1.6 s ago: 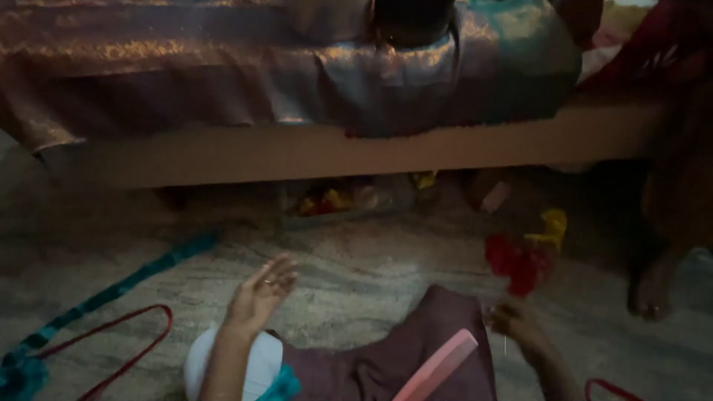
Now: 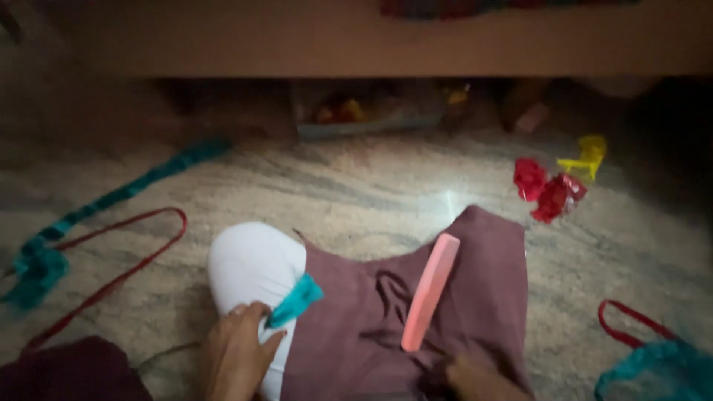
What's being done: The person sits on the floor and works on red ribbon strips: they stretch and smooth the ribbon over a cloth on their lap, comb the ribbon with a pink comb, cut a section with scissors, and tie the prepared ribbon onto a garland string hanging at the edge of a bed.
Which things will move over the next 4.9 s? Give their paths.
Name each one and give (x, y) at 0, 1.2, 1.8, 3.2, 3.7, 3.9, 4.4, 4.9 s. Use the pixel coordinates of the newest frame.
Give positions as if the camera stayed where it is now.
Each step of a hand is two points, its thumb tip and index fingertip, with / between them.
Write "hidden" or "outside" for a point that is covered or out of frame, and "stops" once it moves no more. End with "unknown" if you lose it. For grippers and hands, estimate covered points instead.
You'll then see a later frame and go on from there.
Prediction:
red silky thread ribbon: (624, 312) (661, 306) (635, 309) hidden hidden outside (625, 215) (478, 199)
left hand: (280, 329)/(266, 307) (421, 308)/(420, 299) (417, 303)/(417, 294) (421, 291)/(421, 282) (483, 268)/(480, 257) (584, 252)/(577, 197) (521, 232)/(523, 237) (369, 168)/(374, 182)
right hand: (432, 385)/(423, 374) (609, 321)/(612, 319) (596, 317)/(602, 318) unknown

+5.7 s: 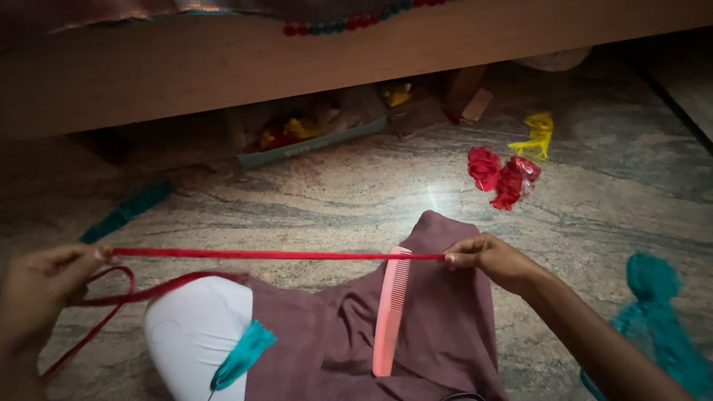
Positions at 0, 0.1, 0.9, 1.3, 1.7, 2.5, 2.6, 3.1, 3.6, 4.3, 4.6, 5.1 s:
red silky thread ribbon: (223, 254) (224, 262) (232, 296) (260, 294) (268, 312) (257, 311) (253, 314) (250, 314) (272, 298) (326, 252) (346, 260) (438, 194)
left hand: (97, 251)/(109, 255) (98, 265)/(108, 270) (179, 279)/(157, 278) (365, 304)/(355, 267) (342, 271)/(344, 272) (325, 263)/(331, 261) (319, 263)/(326, 261) (313, 265)/(319, 264) (345, 256)/(351, 247) (322, 234)/(328, 230) (337, 249)/(340, 245) (385, 271)/(396, 303)
right hand: (450, 262)/(444, 263) (454, 262)/(448, 261) (476, 251)/(473, 260) (503, 232)/(495, 241) (499, 244)/(493, 248) (447, 292)/(449, 283) (450, 288)/(452, 283) (471, 268)/(472, 256) (371, 284)/(371, 251) (466, 272)/(457, 274) (501, 248)/(493, 248) (564, 61)/(574, 49)

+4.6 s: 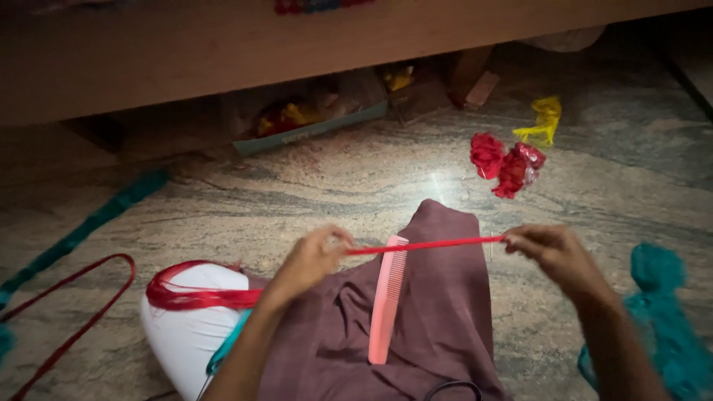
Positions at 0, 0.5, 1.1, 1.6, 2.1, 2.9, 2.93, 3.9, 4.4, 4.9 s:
red silky thread ribbon: (351, 252) (445, 184) (277, 20) (264, 40) (279, 19) (310, 1) (310, 0) (324, 27) (325, 67) (321, 95)
left hand: (342, 241)/(345, 237) (387, 266)/(398, 298) outside outside outside outside outside outside outside outside
right hand: (512, 240)/(504, 240) (583, 39)/(595, 25) (364, 69)/(355, 55) (307, 72)/(309, 68) (310, 66)/(300, 32) (350, 74)/(341, 67) (352, 73)/(343, 66) (370, 82)/(358, 83) (421, 249)/(407, 240) (403, 301)/(368, 277)

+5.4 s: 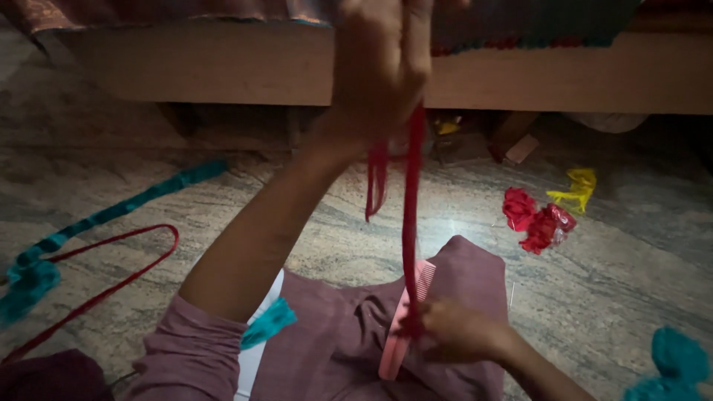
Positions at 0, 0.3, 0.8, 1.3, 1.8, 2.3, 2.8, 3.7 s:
red silky thread ribbon: (414, 156) (403, 146) (429, 175) (404, 188) (418, 150) (390, 178) (398, 203) (409, 209)
left hand: outside/(437, 28) (427, 12)/(438, 42) (434, 106)/(444, 125) (394, 118)/(430, 85) (453, 142)/(475, 101) (375, 107)/(419, 69) (398, 131)/(447, 104) (410, 133)/(429, 97)
right hand: (424, 355)/(395, 330) (490, 315)/(492, 308) (438, 194)/(421, 184) (452, 213)/(453, 192) (432, 187)/(424, 159) (509, 187)/(505, 171) (421, 219)/(415, 217) (540, 261)/(517, 253)

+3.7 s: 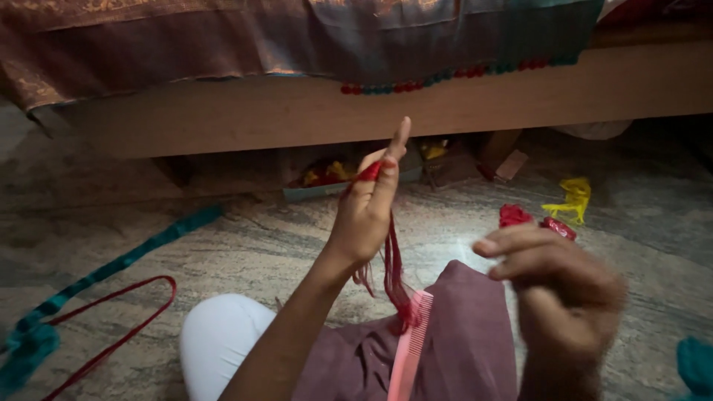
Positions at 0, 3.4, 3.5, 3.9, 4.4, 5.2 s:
red silky thread ribbon: (391, 234) hidden (565, 204) (441, 237) (369, 215) (399, 275)
pink comb: (410, 349) (410, 349) (410, 349) (410, 349) (410, 349) (434, 350)
thin red thread strand: hidden (151, 307) (173, 296) (148, 305) stops
left hand: (385, 160)/(404, 122) (95, 305)/(85, 313) (134, 265)/(126, 267) (425, 206)/(433, 187) (318, 204)/(327, 215) (353, 257)/(351, 268)

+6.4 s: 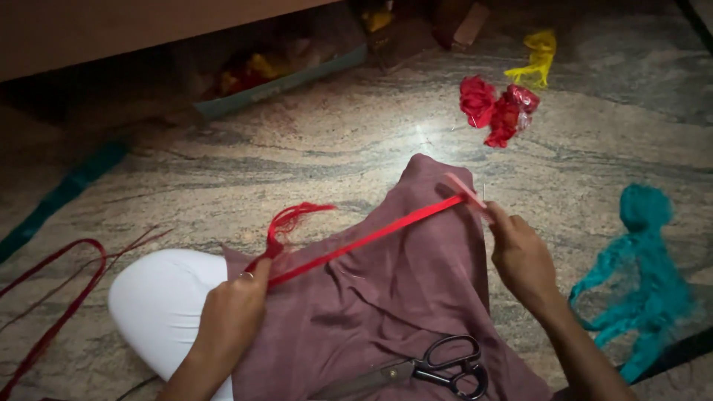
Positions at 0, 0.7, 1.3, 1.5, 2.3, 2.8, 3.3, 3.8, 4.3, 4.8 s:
red silky thread ribbon: (329, 257) (327, 258) (314, 224) (287, 212) (365, 238) (356, 243) (357, 244) (350, 248) (345, 250) (338, 266)
pink comb: (477, 204) (514, 200) (502, 263) (502, 263) (502, 263) (492, 254) (513, 186) (476, 187) (450, 200) (395, 236)
left hand: (253, 284)/(261, 265) (241, 292)/(249, 276) (303, 186)/(302, 163) (244, 165)/(245, 143) (318, 235)/(316, 228) (301, 247)/(299, 245) (294, 256)/(289, 251) (293, 262)/(293, 254) (271, 270)/(271, 260) (275, 276)/(274, 267)
right hand: (494, 229)/(489, 204) (517, 223)/(523, 204) (322, 233)/(306, 210) (350, 235)/(337, 233) (516, 197)/(520, 181) (487, 269)/(499, 267) (490, 229)/(491, 228) (475, 231)/(475, 229) (481, 241)/(477, 226) (448, 267)/(435, 245)

